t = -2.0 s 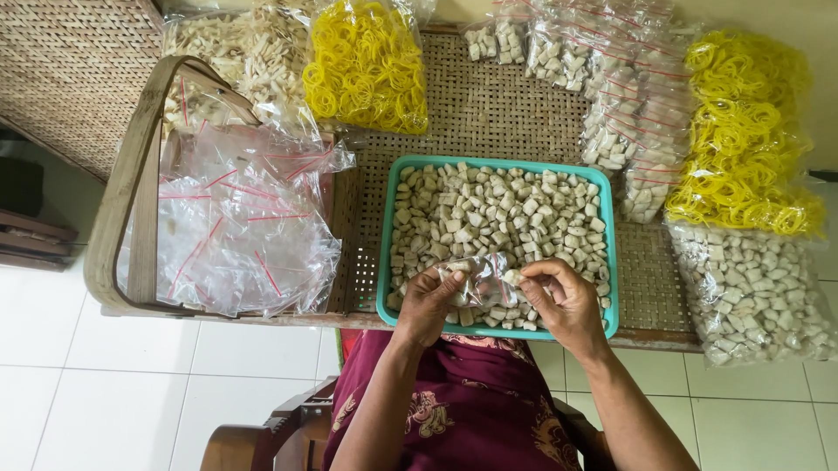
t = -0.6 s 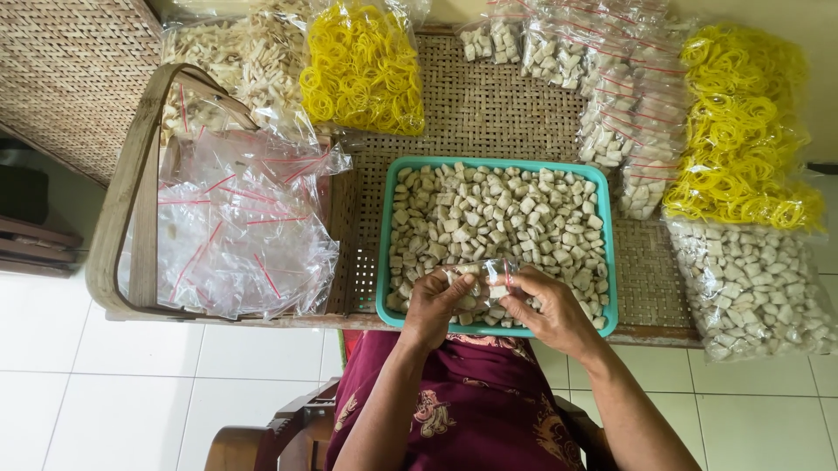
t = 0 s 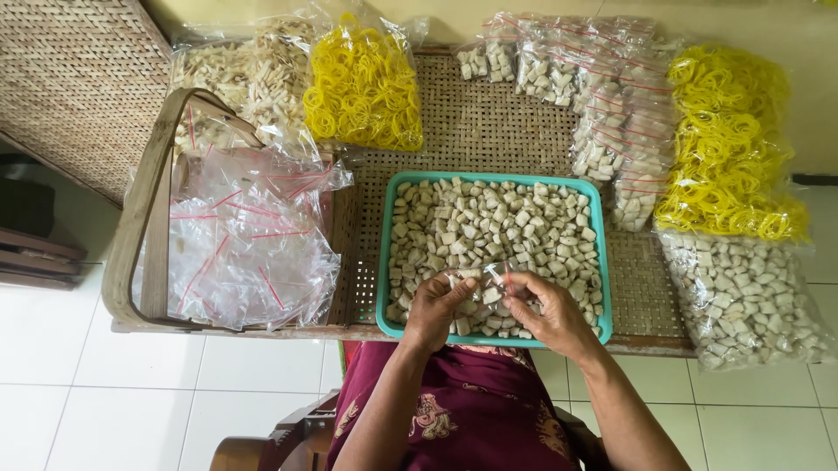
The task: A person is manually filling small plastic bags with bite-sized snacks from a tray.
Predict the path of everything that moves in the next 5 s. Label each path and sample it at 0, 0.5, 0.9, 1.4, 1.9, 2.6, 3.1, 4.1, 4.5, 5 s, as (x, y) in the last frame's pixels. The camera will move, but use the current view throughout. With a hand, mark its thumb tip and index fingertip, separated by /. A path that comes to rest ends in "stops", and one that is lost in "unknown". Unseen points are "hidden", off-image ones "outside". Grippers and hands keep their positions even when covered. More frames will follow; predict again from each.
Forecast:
small clear zip bag: (477, 290) (478, 285) (444, 258) (457, 262) (460, 265) (460, 266) (463, 266) (461, 267) (464, 265) (468, 267)
pale bite-sized snack piece: (491, 296) (485, 300) (451, 272) (459, 276) (465, 281) (471, 278) (473, 280) hidden hidden hidden
pale bite-sized snack piece: hidden hidden hidden (518, 241) (496, 249) (479, 261) (478, 264) (468, 267) stops
left hand: (475, 279)/(476, 280) (477, 272)/(479, 276) (428, 254)/(435, 251) (437, 263)/(444, 259) (445, 259)/(452, 259) (450, 258)/(458, 255) (455, 258)/(462, 254) (452, 264)/(455, 262) stops
right hand: (509, 303)/(500, 290) (505, 300)/(495, 295) (537, 218)/(519, 201) (524, 247)/(517, 238) (504, 255)/(505, 243) (495, 263)/(488, 248) (487, 276)/(486, 258) (481, 277)/(478, 273) (556, 217)/(550, 205) (552, 227)/(547, 217)

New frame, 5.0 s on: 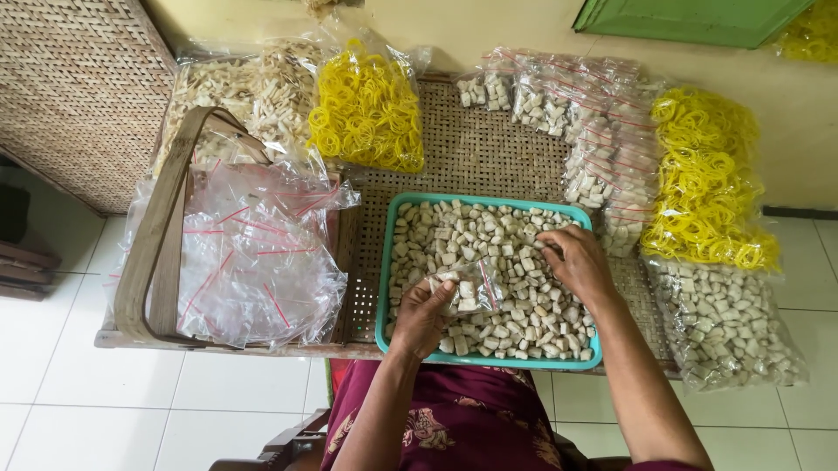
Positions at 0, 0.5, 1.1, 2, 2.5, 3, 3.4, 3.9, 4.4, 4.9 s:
small clear zip bag: (467, 288) (466, 287) (467, 290) (477, 301) (477, 300) (476, 299) (475, 300) (476, 300) (475, 305) (471, 309)
pale bite-sized snack piece: (540, 243) (520, 258) (502, 289) (487, 288) hidden hidden hidden hidden hidden hidden
left hand: (451, 282)/(453, 284) (452, 281)/(455, 283) (453, 282)/(454, 287) (466, 290)/(468, 292) (468, 288)/(467, 292) (465, 290)/(468, 288) (477, 296)/(471, 277) (480, 298)/(475, 278) (482, 306)/(477, 294) (480, 310)/(474, 294)
right hand: (546, 251)/(542, 241) (531, 270)/(522, 254) (512, 298)/(506, 282) (497, 290)/(490, 267) (493, 309)/(487, 280) (497, 310)/(488, 274) (488, 304)/(480, 275) (486, 307)/(482, 284) (485, 312)/(487, 293) (483, 307)/(481, 289)

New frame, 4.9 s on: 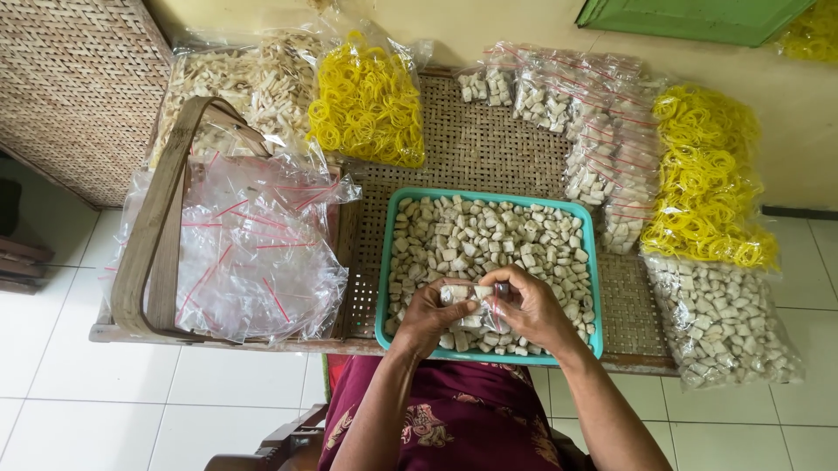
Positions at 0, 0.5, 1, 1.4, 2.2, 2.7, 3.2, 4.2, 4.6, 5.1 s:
small clear zip bag: (473, 305) (473, 309) (470, 310) (429, 270) (408, 259) (411, 267) (443, 284) (459, 292) stops
pale bite-sized snack piece: hidden hidden hidden hidden hidden hidden hidden (496, 280) (489, 292) (476, 296)
left hand: (481, 307)/(476, 291) (485, 316)/(480, 288) (472, 301)/(475, 290) (420, 271)/(421, 258) (407, 274)/(398, 256) (411, 279)/(401, 261) (445, 291)/(435, 268) (463, 301)/(455, 276) stops
right hand: (485, 304)/(482, 286) (484, 304)/(483, 287) (483, 306)/(484, 291) (456, 236)/(438, 228) (517, 262)/(505, 260) (480, 285)/(477, 275) (501, 292)/(490, 281) (505, 284)/(507, 274) (492, 292)/(492, 283) (489, 303)/(487, 294)

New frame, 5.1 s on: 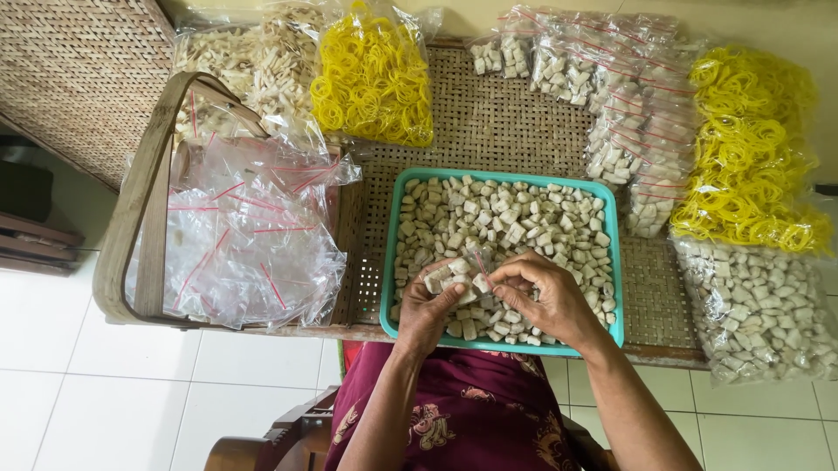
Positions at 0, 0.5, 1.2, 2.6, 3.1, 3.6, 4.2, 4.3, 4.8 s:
small clear zip bag: (461, 279) (462, 278) (462, 281) (461, 288) (463, 284) (473, 298) (478, 309) (479, 309) (499, 287)
left hand: (466, 286)/(457, 260) (466, 286)/(458, 261) (463, 287)/(458, 262) (461, 297)/(455, 269) (465, 292)/(459, 265) (477, 305)/(471, 271) (480, 292)/(478, 293) (478, 290)/(477, 292) (479, 297)/(476, 271)
right hand: (495, 290)/(493, 281) (496, 300)/(493, 289) (492, 297)/(484, 281) (496, 276)/(498, 268) (500, 274)/(495, 264) (507, 289)/(502, 261) (504, 300)/(492, 277) (506, 298)/(492, 277) (526, 289)/(524, 279)

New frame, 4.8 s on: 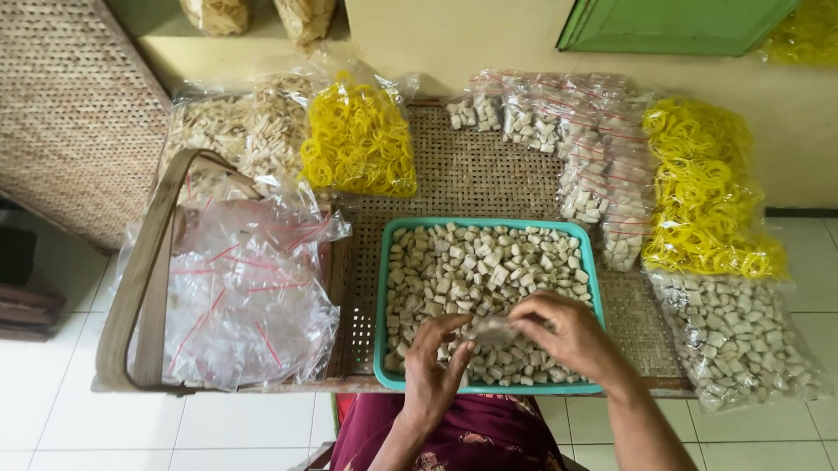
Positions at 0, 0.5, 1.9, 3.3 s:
small clear zip bag: (490, 332) (587, 134) (549, 143) (549, 143)
left hand: (471, 344)/(467, 318) (453, 344)/(460, 336) (317, 315)/(332, 292) (477, 346)/(473, 333)
right hand: (516, 332)/(513, 322) (611, 123)/(611, 121) (582, 294)/(572, 275) (521, 334)/(499, 303)

